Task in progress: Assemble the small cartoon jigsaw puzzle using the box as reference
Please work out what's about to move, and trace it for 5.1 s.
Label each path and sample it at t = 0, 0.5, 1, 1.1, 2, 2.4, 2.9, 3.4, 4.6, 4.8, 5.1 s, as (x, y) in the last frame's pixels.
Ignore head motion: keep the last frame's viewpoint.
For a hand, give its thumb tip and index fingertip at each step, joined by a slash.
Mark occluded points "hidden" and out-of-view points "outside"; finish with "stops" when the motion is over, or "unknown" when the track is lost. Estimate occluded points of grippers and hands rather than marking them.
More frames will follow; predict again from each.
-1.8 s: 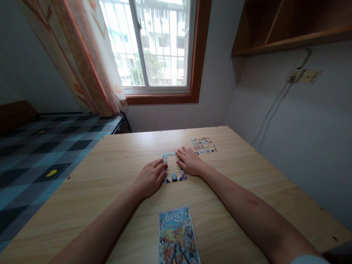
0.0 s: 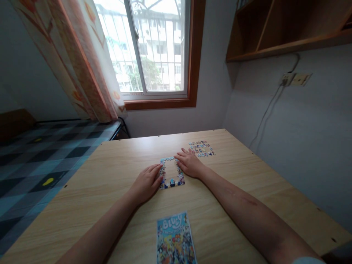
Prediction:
small blue and white puzzle piece: (210, 154) (210, 154) (210, 154) (210, 154) (210, 154) (211, 155) (186, 168) (172, 180) stops
left hand: (162, 176)/(164, 167) (162, 176)/(163, 167) (162, 176)/(164, 167) (162, 176)/(164, 167) (162, 177)/(164, 168) (162, 178)/(164, 168) (166, 185)/(171, 185) (169, 188)/(175, 188) stops
right hand: (178, 163)/(173, 158) (197, 143)/(195, 141) (212, 154)/(208, 150) (211, 154)/(208, 151) (214, 156)/(210, 155) (215, 158)/(212, 156) (188, 169)/(187, 170) (177, 180)/(173, 180) (177, 172)/(180, 170) (177, 180)/(179, 176) (190, 148)/(190, 149)

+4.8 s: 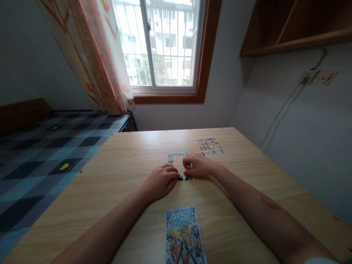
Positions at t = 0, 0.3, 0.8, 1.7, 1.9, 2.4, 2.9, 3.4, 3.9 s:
small navy and white puzzle piece: hidden hidden (217, 152) (219, 151) (220, 154) (225, 165) (214, 165) (206, 168) (184, 174)
left hand: (177, 180)/(182, 181) (177, 179)/(182, 180) (159, 157)/(162, 154) (151, 154)/(155, 151) (151, 155)/(156, 152) (150, 155)/(154, 153) (154, 158)/(159, 157) (156, 161)/(162, 160) (172, 170)/(175, 170)
right hand: (185, 174)/(187, 170) (199, 143)/(198, 144) (218, 144)/(214, 142) (219, 150)/(215, 150) (222, 156)/(218, 155) (229, 173)/(228, 165) (215, 166)/(214, 166) (209, 169)/(206, 170) (186, 172)/(184, 172)

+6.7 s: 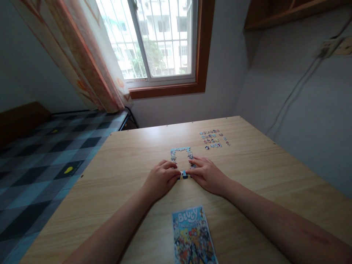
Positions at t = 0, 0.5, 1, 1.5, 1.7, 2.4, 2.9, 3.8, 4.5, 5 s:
left hand: (179, 175)/(182, 176) (179, 176)/(182, 176) (174, 169)/(172, 158) stops
right hand: (192, 175)/(185, 174) (192, 175)/(185, 174) (195, 169)/(191, 158) (194, 170)/(191, 159) (193, 170)/(190, 159) (193, 171)/(189, 160) (193, 171)/(189, 162) (194, 171)/(189, 160) (227, 145)/(223, 136) (226, 144)/(222, 136)

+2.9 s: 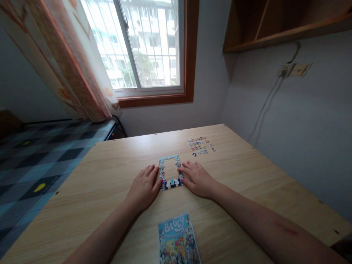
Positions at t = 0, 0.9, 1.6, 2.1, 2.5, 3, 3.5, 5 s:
small light blue puzzle piece: (206, 152) (206, 152) (206, 152) (206, 152) (206, 152) (210, 156) (209, 166) (169, 176)
left hand: (161, 179)/(159, 168) (161, 179)/(159, 168) (161, 179)/(160, 169) (161, 179)/(159, 169) (161, 179)/(160, 168) (161, 179)/(160, 167) (161, 179)/(159, 167) (172, 184)/(167, 169)
right hand: (181, 180)/(178, 170) (182, 179)/(178, 169) (213, 152)/(210, 143) (213, 151)/(209, 143) (212, 152)/(208, 145) (211, 157)/(211, 158) (212, 166)/(206, 166) (175, 175)/(171, 176)

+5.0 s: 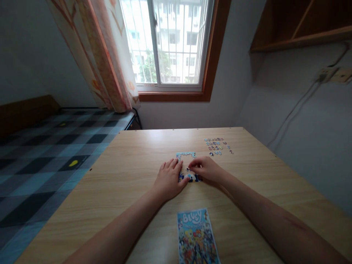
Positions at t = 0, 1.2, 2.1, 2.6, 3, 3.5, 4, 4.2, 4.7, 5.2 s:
small multicolored puzzle piece: hidden hidden (219, 148) (219, 148) (219, 149) (221, 153) (218, 154) (217, 156) (208, 158) (195, 170)
small pale blue puzzle piece: (218, 153) (218, 153) (219, 152) (228, 152) hidden hidden hidden hidden hidden (230, 153)
left hand: (188, 178)/(184, 163) (186, 178)/(188, 169) (187, 177)/(190, 172) (186, 176)/(190, 170) (186, 176)/(189, 168) (182, 171)/(185, 164) (176, 165)/(179, 160) (176, 165)/(180, 160) (178, 167)/(182, 162) (188, 176)/(189, 170)
right hand: (192, 170)/(188, 170) (194, 162)/(192, 163) (220, 152)/(215, 152) (231, 151)/(225, 151) (222, 151)/(216, 148) (228, 147)/(224, 148) (220, 155)/(219, 157) (219, 157)/(219, 158) (211, 160)/(209, 160) (194, 173)/(192, 169)

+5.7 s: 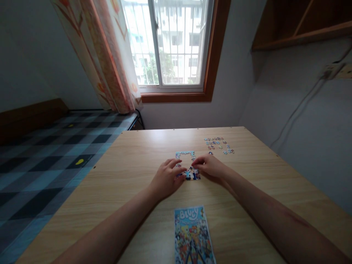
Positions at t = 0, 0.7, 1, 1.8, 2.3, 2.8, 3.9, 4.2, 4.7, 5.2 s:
left hand: (183, 175)/(187, 171) (183, 175)/(188, 172) (183, 174)/(185, 169) (175, 167)/(179, 163) (173, 167)/(178, 164) stops
right hand: (195, 167)/(191, 168) (196, 169)/(192, 168) (196, 166)/(193, 165) (197, 163)/(194, 163) (197, 163)/(194, 163) (199, 165)/(196, 165) (224, 147)/(220, 145) (222, 147)/(218, 145) (210, 156)/(212, 156) (207, 155)/(212, 157)

